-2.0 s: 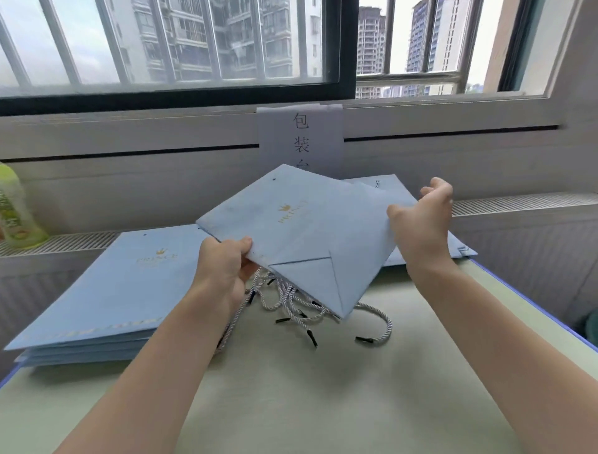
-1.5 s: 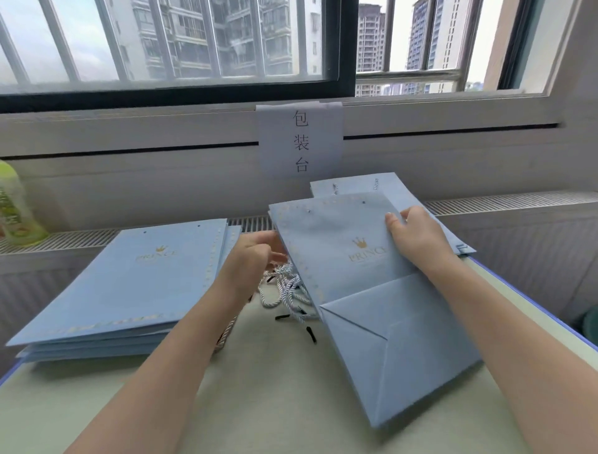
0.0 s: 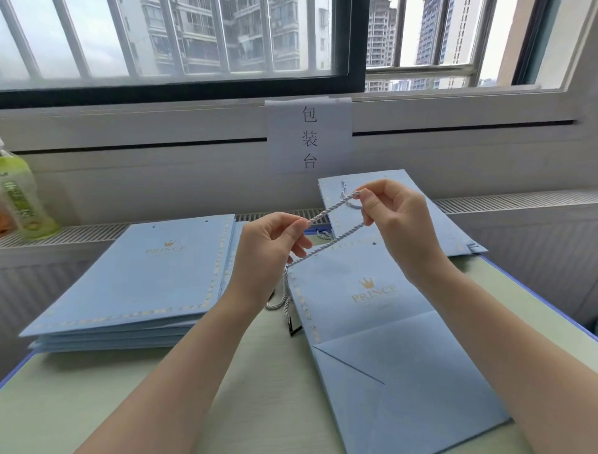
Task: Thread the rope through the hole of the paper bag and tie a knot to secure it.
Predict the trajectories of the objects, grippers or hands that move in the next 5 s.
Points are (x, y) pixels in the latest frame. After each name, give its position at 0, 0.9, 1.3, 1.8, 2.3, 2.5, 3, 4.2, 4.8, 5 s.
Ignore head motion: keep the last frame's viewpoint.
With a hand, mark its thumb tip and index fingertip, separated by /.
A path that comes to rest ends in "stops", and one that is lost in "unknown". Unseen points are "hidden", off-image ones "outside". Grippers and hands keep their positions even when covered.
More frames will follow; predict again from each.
light blue paper bag: (388, 332) (400, 343) (398, 345) (394, 343) (395, 349) (394, 350) (395, 351) (398, 353) (403, 363) (403, 365)
silver twisted rope with black tips: (341, 236) (359, 258) (337, 299) (332, 303) (330, 322) (327, 323) (329, 304) (344, 246) (356, 329) (356, 329)
left hand: (303, 221)/(309, 227) (306, 265)/(293, 249) (300, 251)/(297, 244) (301, 240)/(310, 237) (300, 213)/(311, 252) (294, 209)/(308, 256) (292, 215)/(294, 258) (309, 237)/(322, 247) (284, 261)/(287, 267) (319, 264)/(312, 265)
right hand: (362, 191)/(354, 195) (371, 176)/(369, 170) (317, 258)/(317, 259) (318, 251)/(324, 253) (308, 260)/(314, 244) (305, 261)/(311, 242) (309, 252)/(311, 247) (360, 240)/(371, 248) (381, 250)/(348, 261) (361, 238)/(340, 242)

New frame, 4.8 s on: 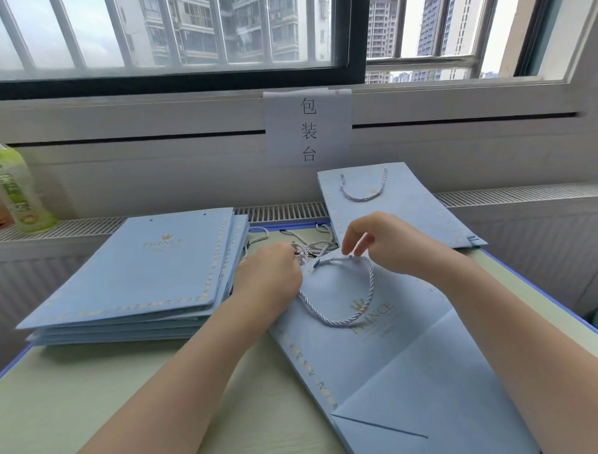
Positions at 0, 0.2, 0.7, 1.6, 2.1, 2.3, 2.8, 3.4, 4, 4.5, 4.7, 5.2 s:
light blue paper bag: (402, 356) (402, 357) (394, 361) (387, 365) (385, 364) (387, 365) (388, 363) (386, 367) (389, 359) (364, 308) (319, 248) (305, 202)
silver twisted rope with black tips: (350, 321) (350, 321) (355, 333) (350, 326) (348, 333) (350, 334) (349, 331) (348, 344) (343, 311) (323, 268) (284, 230) (261, 197)
left hand: (282, 254)/(286, 260) (318, 257)/(312, 258) (312, 259)/(316, 257) (319, 261)/(319, 255) (308, 264)/(314, 259) (312, 264)/(316, 259) (293, 260)/(315, 256) (313, 256)/(327, 250) (308, 238)/(307, 253) (273, 221)/(267, 235) (227, 218)/(227, 232) (201, 197)/(215, 200)
right hand: (381, 242)/(347, 254) (360, 231)/(340, 235) (323, 279)/(324, 279) (347, 239)/(340, 243) (334, 246)/(333, 254) (329, 254)/(325, 257) (321, 245)/(328, 214) (316, 247)/(314, 226) (338, 226)/(351, 228) (345, 201)/(339, 207) (403, 216)/(362, 208) (386, 201)/(371, 198)

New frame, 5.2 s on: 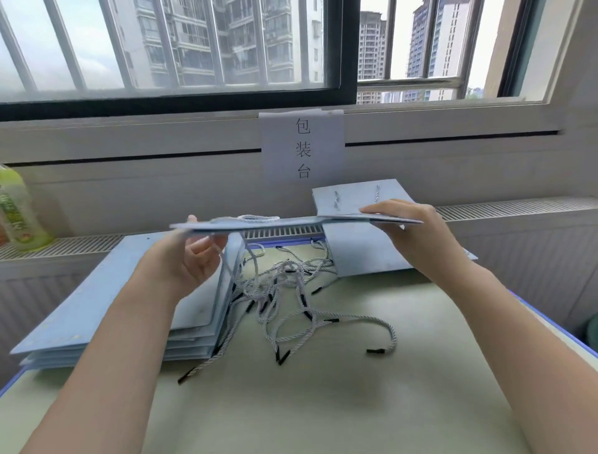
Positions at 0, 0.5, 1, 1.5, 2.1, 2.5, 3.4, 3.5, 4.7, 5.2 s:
light blue paper bag: (299, 223) (304, 173) (371, 206) (387, 214) (377, 224) stops
light blue paper bag: (117, 286) (117, 286) (117, 286) (117, 286) (117, 286) (117, 286) (117, 286) (117, 286) (150, 292) (305, 256)
silver twisted rope with black tips: hidden hidden hidden hidden (303, 267) (308, 243) (321, 220) (319, 216) (306, 279) (361, 285)
left hand: (198, 217)/(212, 220) (300, 232)/(293, 198) (282, 266)/(285, 263) (282, 268)/(284, 267) (299, 266)/(296, 264) (288, 239)/(287, 246) (265, 228)/(271, 233) (269, 232)/(275, 237) (231, 245)/(229, 258) (265, 228)/(256, 216)
right hand: (378, 219)/(363, 217) (352, 205)/(349, 221) (379, 241)/(379, 236) (406, 241)/(423, 246) (293, 285)/(289, 268) (328, 237)/(327, 245) (364, 211)/(354, 218) (361, 210)/(351, 218) (307, 257)/(293, 262) (352, 224)/(334, 230)

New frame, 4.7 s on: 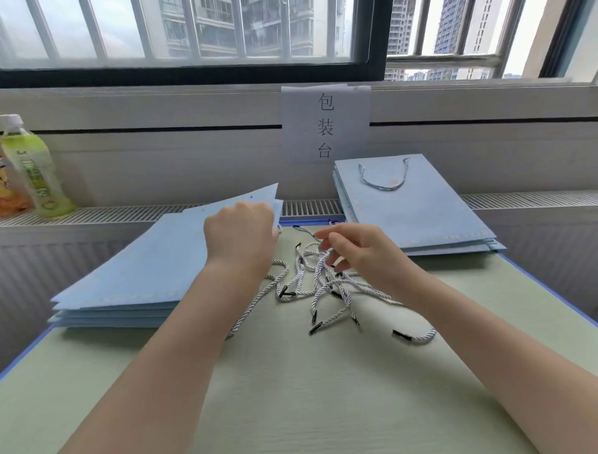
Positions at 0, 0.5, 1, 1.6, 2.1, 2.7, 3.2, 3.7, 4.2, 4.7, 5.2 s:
light blue paper bag: (178, 255) (337, 227) (363, 313) (396, 350) (394, 355) (395, 352) (395, 353) (391, 355) (393, 356) (393, 345) (398, 353)
silver twisted rope with black tips: (327, 257) (384, 267) (438, 276) (433, 261) (432, 266) (435, 270) (341, 242) (350, 241) (340, 233) (331, 226) (366, 227)
left hand: (253, 219)/(252, 230) (288, 203)/(279, 191) (266, 223)/(276, 214) (304, 240)/(312, 237) (298, 235)/(310, 236) (303, 226)/(322, 224) (310, 223)/(326, 227) (300, 201)/(302, 236) (309, 196)/(306, 241) (307, 212)/(296, 233) (363, 223)/(356, 230)
right hand: (330, 235)/(314, 239) (379, 203)/(360, 209) (405, 216)/(386, 220) (334, 234)/(330, 242) (326, 242)/(329, 246) (325, 244)/(341, 253) (316, 246)/(326, 223) (316, 238)/(316, 228) (315, 238)/(326, 232) (344, 219)/(345, 217) (356, 202)/(346, 198)

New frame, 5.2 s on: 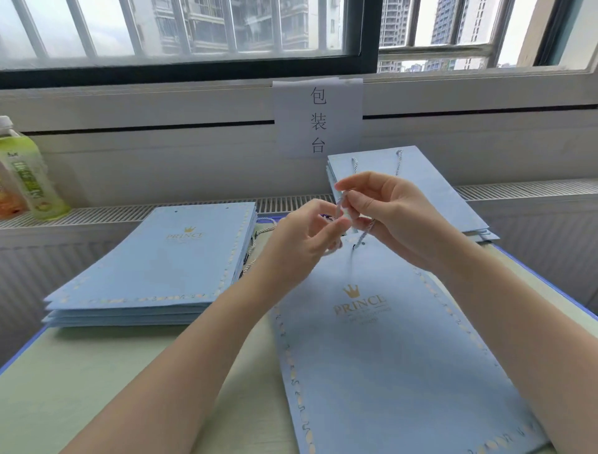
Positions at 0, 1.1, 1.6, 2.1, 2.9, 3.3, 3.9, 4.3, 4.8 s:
light blue paper bag: (388, 344) (381, 362) (377, 364) (375, 373) (371, 374) stops
silver twisted rope with black tips: (355, 220) (362, 313) (358, 318) (354, 327) (349, 332) (345, 334) (342, 328) (341, 326) (336, 301)
left hand: (352, 216)/(346, 223) (326, 235)/(321, 234) (308, 228)/(303, 244) (333, 257)/(310, 267) (304, 252)/(304, 254) (301, 241)/(300, 251) (313, 228)/(318, 251) (302, 233)/(305, 251) (318, 226)/(319, 252)
right hand: (345, 195)/(334, 192) (351, 238)/(350, 236) (346, 240)/(342, 240) (336, 251)/(323, 252) (322, 252)/(317, 254) (312, 254)/(310, 229) (310, 248)/(306, 234) (307, 251)/(317, 244) (318, 226)/(320, 235)

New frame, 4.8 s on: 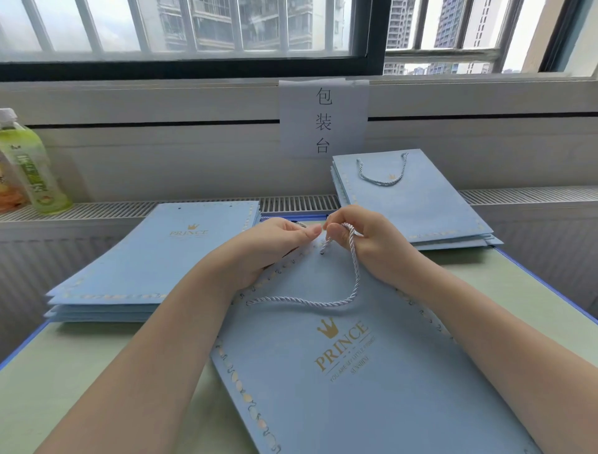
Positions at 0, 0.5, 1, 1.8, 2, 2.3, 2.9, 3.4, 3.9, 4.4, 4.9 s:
light blue paper bag: (372, 376) (384, 345) (387, 311) (298, 173) (314, 163) (319, 110) (358, 226) (417, 302) (406, 301) (402, 328) (402, 328)
light blue paper bag: (166, 252) (168, 244) (177, 239) (172, 234) stops
silver twisted rope with black tips: (341, 302) (354, 225) (372, 231) (295, 167) (312, 158) hidden hidden hidden hidden hidden hidden
silver twisted rope with black tips: hidden hidden hidden (256, 292) (256, 292) (256, 292) (256, 292) (297, 271) (292, 287) (325, 230) (352, 214)
left hand: (324, 227)/(324, 253) (305, 202)/(279, 234) (289, 199)/(289, 222) (206, 192)/(210, 184) (213, 181)/(221, 174) (248, 151)/(236, 146) (306, 207)/(316, 193) (292, 241)/(294, 235) (293, 224)/(291, 232) (331, 212)/(333, 209) (321, 205)/(330, 206)
right hand: (324, 226)/(326, 236) (396, 198)/(384, 201) (395, 190)/(381, 192) (341, 206)/(326, 181) (365, 207)/(352, 177) (391, 157)/(398, 152) (397, 178)/(401, 190) (436, 203)/(445, 206) (415, 212)/(440, 216) (345, 227)/(343, 220) (373, 180)/(369, 192)

